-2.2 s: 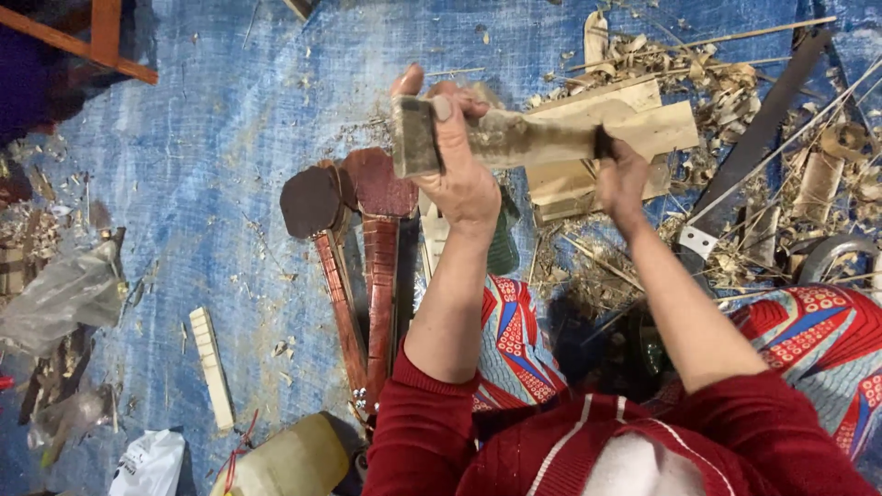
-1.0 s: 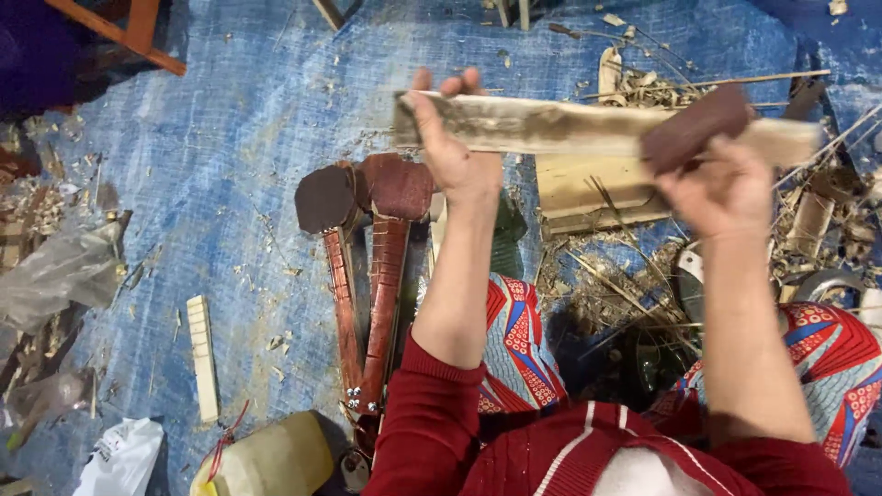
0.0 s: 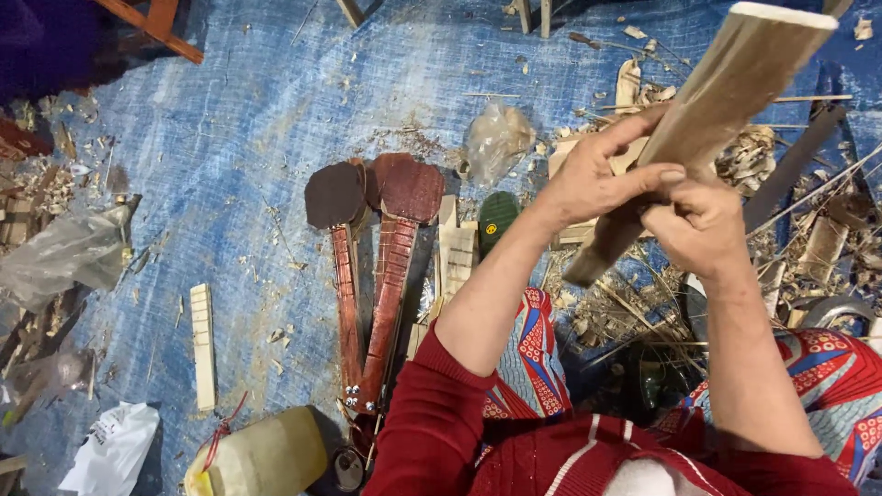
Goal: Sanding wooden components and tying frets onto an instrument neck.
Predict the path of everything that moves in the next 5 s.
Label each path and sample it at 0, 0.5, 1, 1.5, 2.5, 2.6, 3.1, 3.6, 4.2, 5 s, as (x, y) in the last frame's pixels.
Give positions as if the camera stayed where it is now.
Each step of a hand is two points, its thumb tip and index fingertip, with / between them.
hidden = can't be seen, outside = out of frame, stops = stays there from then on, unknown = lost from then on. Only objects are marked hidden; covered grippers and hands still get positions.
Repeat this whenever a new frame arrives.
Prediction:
pale wooden instrument neck: (689, 131) (583, 99) (555, 126) (534, 135) (531, 134) (534, 137) (534, 136) (528, 133) (550, 137) (553, 128)
dark red sandpaper piece: (637, 214) (724, 151) (612, 183) (614, 195) (612, 202) (612, 205) (614, 207) (612, 213) (614, 213) (590, 175)
left hand: (674, 173)/(677, 108) (588, 110)/(564, 94) (547, 98)/(542, 74) (516, 104)/(488, 74) (508, 101)/(483, 67) (511, 103)/(488, 68) (515, 105)/(513, 83) (500, 100)/(490, 86) (538, 105)/(543, 84) (550, 105)/(546, 84)
right hand: (656, 206)/(669, 225) (733, 162)/(745, 158) (619, 194)/(613, 180) (609, 214)/(613, 193) (612, 203)/(601, 195) (606, 221)/(611, 225) (611, 221)/(605, 202) (605, 230)/(597, 216) (612, 228)/(600, 229) (593, 198)/(593, 171)

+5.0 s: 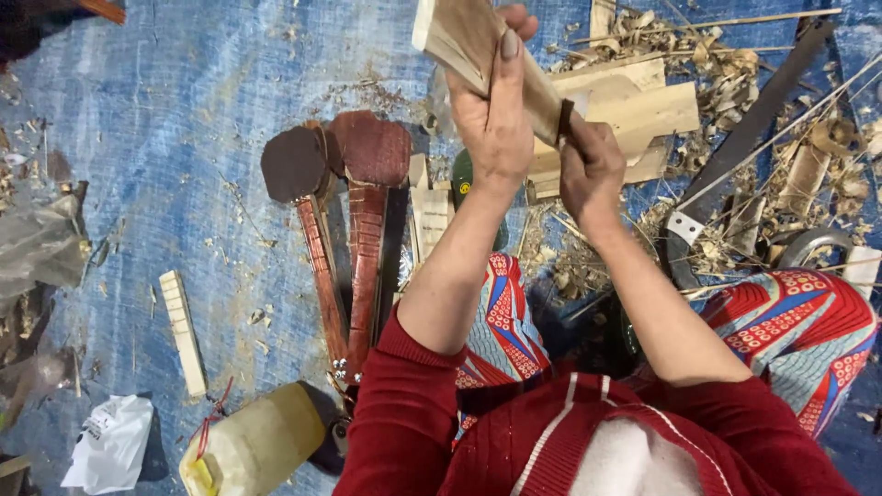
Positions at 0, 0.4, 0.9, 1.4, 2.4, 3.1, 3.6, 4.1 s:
pale wooden instrument neck: (517, 72) (500, 73) (507, 79) (506, 76) (497, 93) (509, 102) (517, 91) (531, 94)
dark red sandpaper piece: (565, 121) (591, 138) (604, 157) (607, 156) (633, 148) (617, 163) (590, 121) (606, 128)
left hand: (511, 44)/(504, 18) (455, 63)/(484, 15) (455, 69)/outside (461, 60)/(480, 16) (446, 60)/(420, 23) (470, 55)/(433, 39) (493, 59)/(442, 10) (504, 52)/(466, 4)
right hand: (569, 147)/(567, 117) (584, 136)/(575, 151) (605, 169)/(594, 167) (610, 167)/(596, 155) (629, 145)/(634, 129) (609, 181)/(601, 168) (583, 143)/(592, 114) (597, 140)/(598, 130)

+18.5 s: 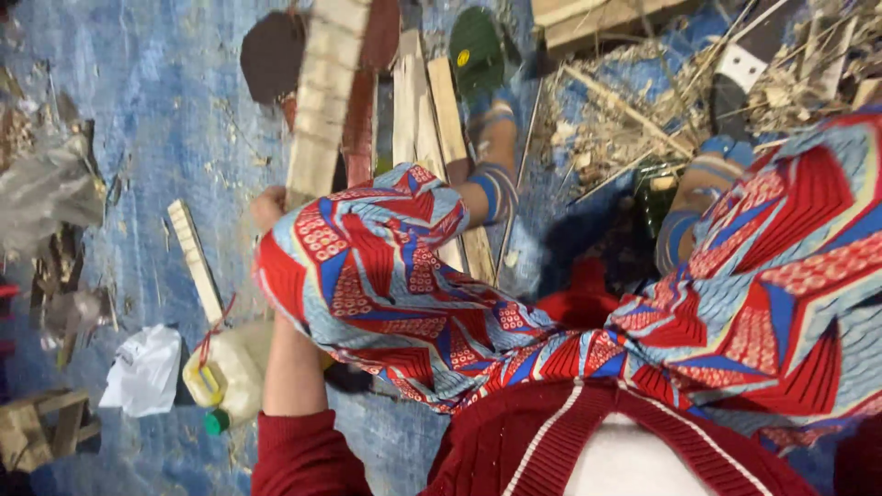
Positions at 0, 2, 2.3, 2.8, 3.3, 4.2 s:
pale wooden instrument neck: (328, 90) outside stops
curved steel knife: hidden hidden hidden hidden outside (876, 131)
left hand: (318, 198)/(293, 186) (546, 149)/(533, 141) (524, 145)/(532, 136) (529, 117)/(528, 130) (546, 129)/(531, 144) (540, 42)/(544, 55)
right hand: (846, 143)/(827, 162) (678, 111)/(676, 120) (679, 123)/(678, 131) (682, 131)/(675, 139) (719, 111)/(711, 116) (835, 162)/outside

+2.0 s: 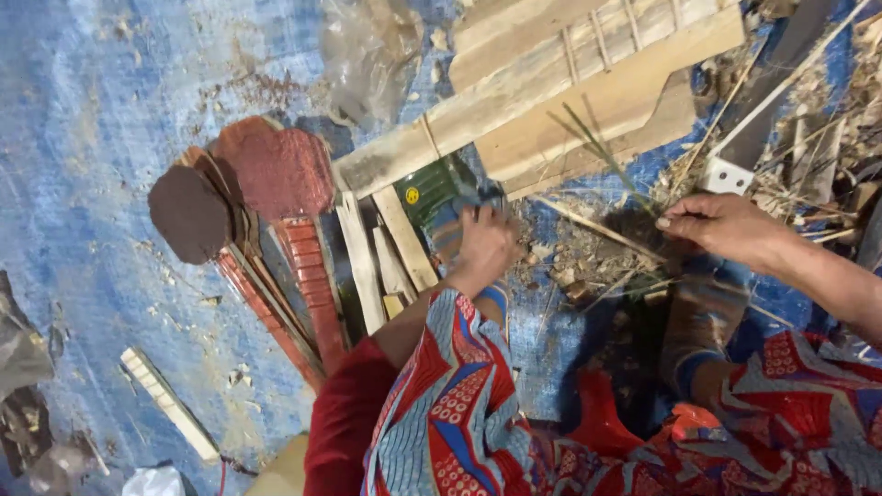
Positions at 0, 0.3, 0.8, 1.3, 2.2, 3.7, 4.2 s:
curved steel knife: hidden hidden hidden outside (873, 203) (855, 222) hidden
thin bamboo stick: hidden hidden hidden hidden hidden (525, 265) (566, 235)
left hand: (521, 245)/(504, 234) (496, 242)/(503, 234) (494, 206)/(496, 218) (516, 218)/(503, 239) (501, 201)/(509, 214) (542, 202)/(554, 200) (611, 158)/(611, 130)
right hand: (665, 226)/(662, 230) (666, 231)/(664, 230) (669, 235)/(661, 233) (710, 221)/(699, 216) (829, 225)/(879, 237) (853, 243)/(867, 260) unknown

